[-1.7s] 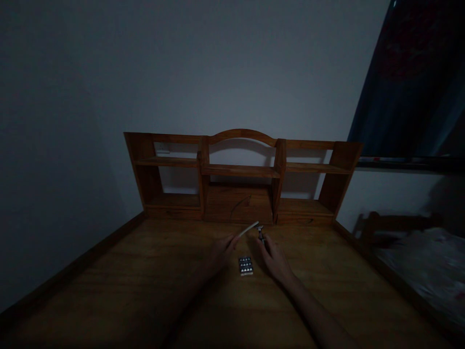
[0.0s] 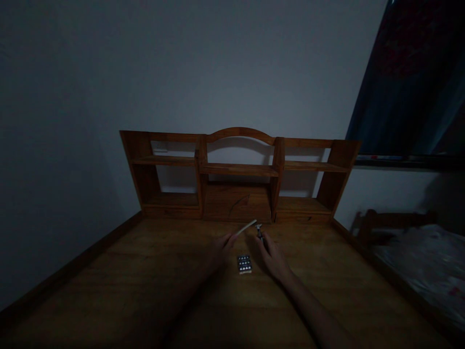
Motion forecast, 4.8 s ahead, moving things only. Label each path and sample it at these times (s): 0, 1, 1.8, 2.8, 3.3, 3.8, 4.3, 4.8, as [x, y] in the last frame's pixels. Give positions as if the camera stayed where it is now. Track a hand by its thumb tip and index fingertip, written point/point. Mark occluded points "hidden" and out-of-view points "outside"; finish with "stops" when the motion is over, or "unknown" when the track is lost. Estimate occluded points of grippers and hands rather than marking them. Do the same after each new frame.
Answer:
left hand: [235, 236]/[238, 241] [233, 236]/[233, 247] [237, 240]/[235, 249] [237, 240]/[238, 246] [237, 240]/[240, 245] [238, 241]/[235, 249] stops

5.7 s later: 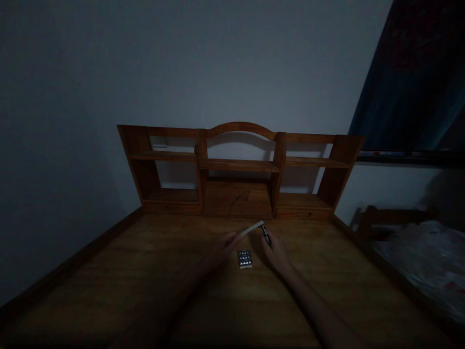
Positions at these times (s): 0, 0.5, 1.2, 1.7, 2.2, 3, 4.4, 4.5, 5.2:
left hand: [240, 238]/[236, 245] [240, 237]/[238, 244] [239, 236]/[238, 243] [239, 236]/[238, 242] [239, 237]/[237, 243] [239, 236]/[237, 244] [239, 237]/[242, 240] [239, 236]/[242, 240] [236, 236]/[242, 236]

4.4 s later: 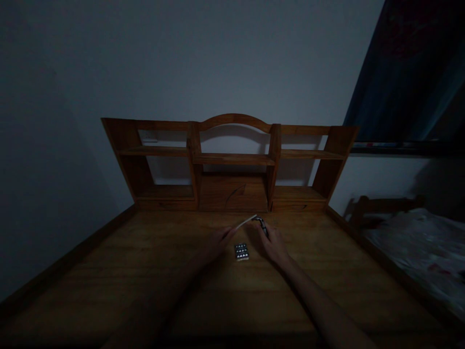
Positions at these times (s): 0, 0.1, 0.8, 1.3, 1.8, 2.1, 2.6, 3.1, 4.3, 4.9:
pale toothbrush with dark bristles: [241, 224] [241, 223] [241, 223] [236, 225] [237, 236] [237, 235] stops
left hand: [235, 231]/[239, 234] [235, 230]/[238, 233] [232, 230]/[239, 230] [232, 230]/[234, 233] [232, 235]/[230, 237] [231, 235]/[230, 236] [241, 244]/[240, 244] stops

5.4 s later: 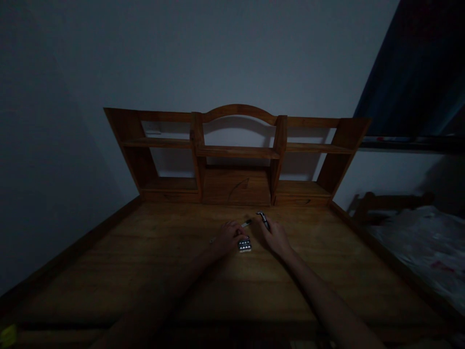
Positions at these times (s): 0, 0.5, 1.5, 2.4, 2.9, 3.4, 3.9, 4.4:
black and silver razor: [265, 221] [265, 221] [263, 219] [249, 226] stops
left hand: [246, 236]/[244, 235] [246, 236]/[243, 236] [245, 236]/[244, 236] [243, 221]/[245, 223] [242, 225]/[246, 220] stops
right hand: [260, 220]/[256, 216] [259, 220]/[256, 216] [263, 218]/[256, 217] [251, 229]/[252, 237] [252, 228]/[254, 238] stops

